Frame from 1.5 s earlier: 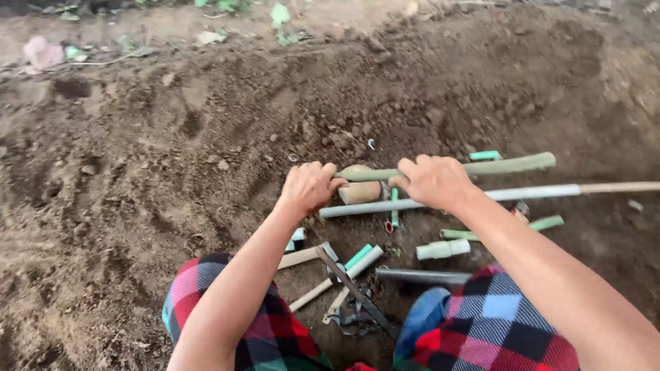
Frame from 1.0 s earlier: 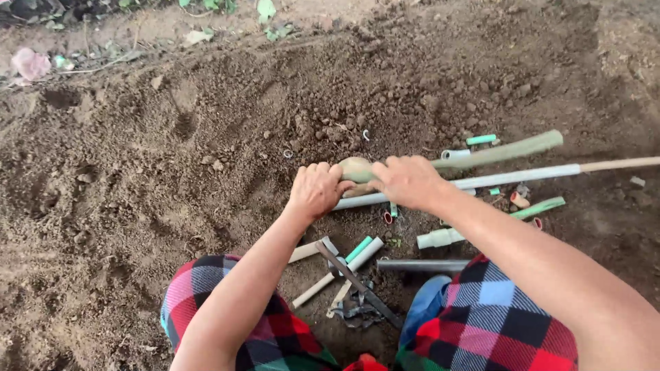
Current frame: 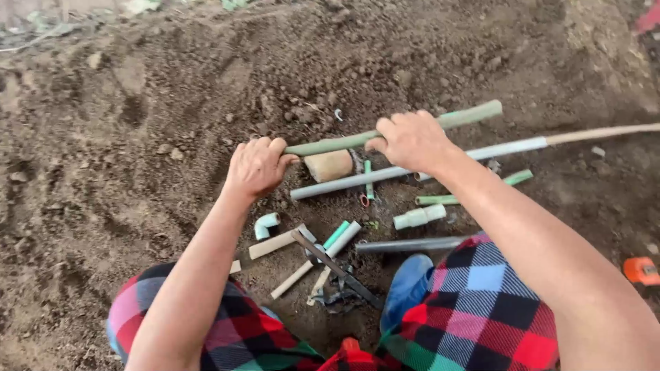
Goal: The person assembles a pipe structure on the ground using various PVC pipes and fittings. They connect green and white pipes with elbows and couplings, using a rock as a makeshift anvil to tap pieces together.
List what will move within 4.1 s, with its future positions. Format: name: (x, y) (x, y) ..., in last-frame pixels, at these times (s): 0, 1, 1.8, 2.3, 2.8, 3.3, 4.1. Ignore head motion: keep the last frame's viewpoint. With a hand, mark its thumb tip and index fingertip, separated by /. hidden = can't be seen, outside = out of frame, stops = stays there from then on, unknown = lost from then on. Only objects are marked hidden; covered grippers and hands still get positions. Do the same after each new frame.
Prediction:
long green pipe: (369, 137) (308, 162) (228, 173) (268, 222) (262, 217) (263, 203) (247, 218)
white stepped pipe coupling: (419, 216) (419, 216) (421, 216) (400, 170) (413, 159) (421, 155) (396, 161)
left hand: (296, 155)/(279, 150) (312, 164)/(297, 173) (247, 176)/(241, 184) (257, 242)/(251, 218) (262, 237)/(261, 210) (266, 212)/(265, 197) (270, 217)/(271, 204)
right hand: (365, 143)/(388, 133) (336, 163)/(349, 148) (417, 205)/(452, 215) (409, 161)/(405, 168) (422, 156)/(420, 157) (427, 152)/(439, 151) (400, 157)/(410, 153)

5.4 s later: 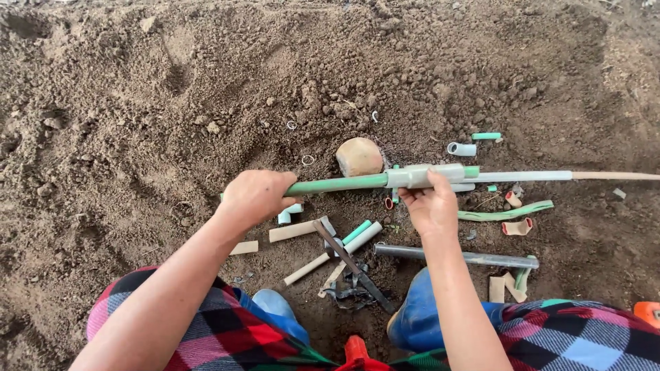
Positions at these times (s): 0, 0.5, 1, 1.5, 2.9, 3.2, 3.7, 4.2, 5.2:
long green pipe: (349, 183) (362, 186) (361, 185) (356, 184) (361, 188) (344, 194) (292, 199) (268, 192) (279, 186)
white stepped pipe coupling: (425, 175) (435, 181) (431, 183) (429, 184) (437, 180) (412, 194) (367, 190) (346, 188) (348, 183)
short light grey pipe: (461, 188) (461, 188) (461, 188) (461, 188) (461, 188) (461, 188) (461, 188) (461, 188) (479, 195)
left hand: (297, 206)/(284, 195) (307, 208)/(295, 198) (309, 203)/(298, 199) (300, 205)/(294, 182) (317, 212)/(297, 202) (308, 206)/(294, 198) (323, 207)/(326, 189) (304, 199)/(305, 185) (308, 195)/(310, 179)
right hand: (430, 169)/(424, 171) (431, 169)/(423, 172) (432, 169)/(421, 174) (431, 170)/(420, 178) (432, 173)/(425, 172) (408, 182)/(405, 187) (361, 183)/(355, 187) (431, 193)/(433, 192) (488, 191)/(486, 197)

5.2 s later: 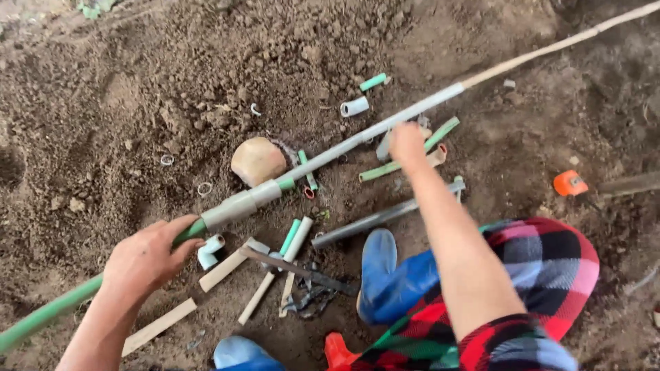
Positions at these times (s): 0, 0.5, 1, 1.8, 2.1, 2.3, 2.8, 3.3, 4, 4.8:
long green pipe: (160, 248) (174, 253) (177, 262) (185, 270) (189, 272) (181, 261) (169, 261) (165, 256) (162, 270) (195, 273)
white stepped pipe coupling: (241, 204) (263, 206) (264, 210) (276, 214) (280, 214) (268, 218) (252, 214) (251, 212) (256, 219) (283, 230)
short light grey pipe: (387, 145) (357, 162) (348, 172) (334, 182) (336, 177) (325, 189) (360, 178) (329, 172) stops
long dark grey pipe: (390, 213) (390, 213) (390, 213) (390, 213) (390, 213) (390, 213) (390, 213) (396, 214) (456, 128) (451, 156)
left hand: (199, 241)/(197, 220) (224, 244)/(219, 220) (227, 254)/(223, 227) (238, 251)/(235, 231) (242, 256)/(235, 232) (230, 251)/(226, 232) (214, 245)/(208, 238) (217, 242)/(204, 224) (220, 253)/(211, 234) (241, 261)/(235, 240)
right hand: (396, 135)/(397, 141) (381, 155)/(384, 145) (371, 156)/(370, 153) (339, 166)/(345, 169) (341, 162)/(345, 161) (328, 176)/(335, 174) (372, 166)/(363, 170) (390, 209)/(415, 221) (450, 115)/(455, 117) (415, 141)/(430, 144)

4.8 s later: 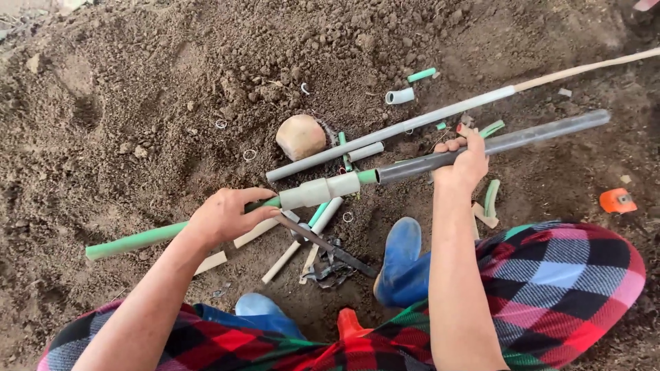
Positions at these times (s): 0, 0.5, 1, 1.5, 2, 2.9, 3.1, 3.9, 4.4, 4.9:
long green pipe: (237, 214) (229, 217) (235, 224) (242, 220) (256, 213) (268, 210) (267, 201) (327, 221) (356, 152) (471, 110)
white stepped pipe coupling: (320, 191) (318, 191) (321, 193) (320, 189) (331, 181) (327, 199) (320, 189) (374, 185) (398, 108) (502, 73)
long dark grey pipe: (493, 146) (481, 144) (473, 140) (457, 135) (448, 146) (478, 160) (480, 159) stops
left hand: (278, 210)/(274, 194) (276, 210)/(272, 194) (281, 212)/(281, 202) (280, 213)/(277, 199) (294, 205)/(291, 188) (244, 238)/(236, 228) (241, 232)/(231, 229) (299, 253)/(294, 245) (308, 210)/(296, 204) (258, 216)/(246, 209)
right hand: (458, 128)/(473, 134) (451, 129)/(457, 136) (444, 128)/(449, 136) (425, 129)/(416, 139) (366, 147)/(360, 156) (441, 155)/(439, 166) (431, 168)/(415, 181) (370, 167)/(367, 178) (372, 113)/(374, 116) (511, 64)/(491, 57)

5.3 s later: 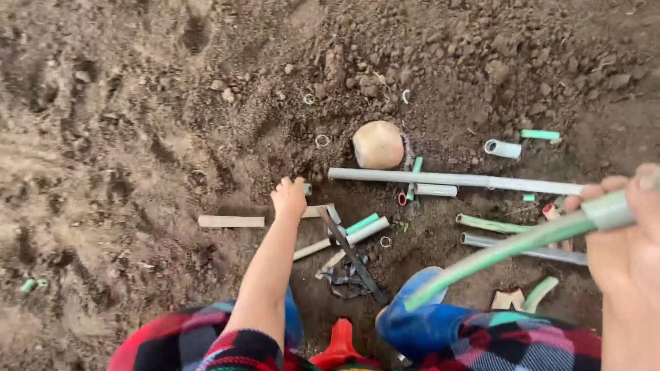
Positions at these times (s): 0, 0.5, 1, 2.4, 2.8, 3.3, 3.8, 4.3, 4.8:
long green pipe: (572, 225) (625, 271) (624, 208) (613, 208) (567, 183) (553, 176) (494, 188) (394, 164) (339, 175)
white stepped pipe coupling: (622, 208) outside outside outside outside (659, 188) (591, 206) (473, 190) (391, 222)
pale blue elbow fitting: (303, 190) (342, 161) (332, 180) (347, 169) (356, 158) (344, 168) (293, 130) (193, 84) (201, 64)
left hand: (294, 194)/(297, 183) (350, 171)/(337, 153) (341, 172)/(334, 156) (366, 180)/(354, 153) (375, 176)/(347, 134) (366, 173)/(354, 149) (330, 127)/(314, 120) (240, 78)/(241, 83) (277, 99)/(283, 100)
right hand: (637, 182)/(637, 176) outside outside outside (655, 181)/(622, 179) (627, 168)/(617, 161) (577, 180)/(544, 175) (527, 210)/(521, 197) (390, 264)/(408, 229)

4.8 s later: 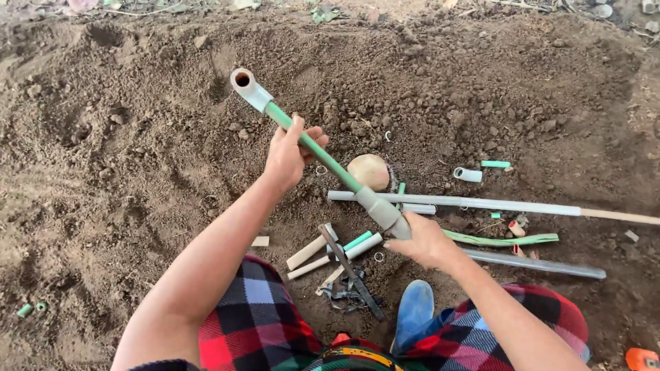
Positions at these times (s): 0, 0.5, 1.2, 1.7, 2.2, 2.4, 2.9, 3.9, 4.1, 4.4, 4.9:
long green pipe: (342, 174) (330, 170) (328, 151) (344, 184) (408, 204) (431, 201) (450, 203) (454, 195) (470, 190) (476, 195) (447, 189)
white stepped pipe coupling: (385, 214) (366, 211) (354, 202) (306, 238) (349, 225) (375, 221) (395, 222) (394, 217) (405, 205) (414, 214) (389, 202)
pale blue elbow fitting: (249, 89) (230, 65) (269, 31) (423, 79) (542, 163) (588, 163) (625, 174) (618, 168) (651, 181) (659, 180) (615, 195)
left hand: (298, 115)/(299, 121) (293, 112)/(309, 128) (333, 134)/(334, 140) (369, 178)/(359, 177) (393, 241)/(387, 195) (380, 244)/(374, 211) (392, 248)/(389, 211) (385, 246)/(382, 211) (377, 231)/(370, 210) (383, 238)/(373, 221) (363, 230)/(369, 200)
right hand: (386, 247)/(398, 223) (371, 243)/(381, 230) (350, 233)/(368, 211) (425, 173)/(442, 169) (496, 155)/(494, 157) (541, 151)/(536, 153) (522, 165)/(503, 176) (483, 169)/(478, 173) (511, 166)/(499, 171) (511, 171)/(506, 174) (482, 169)/(472, 175)

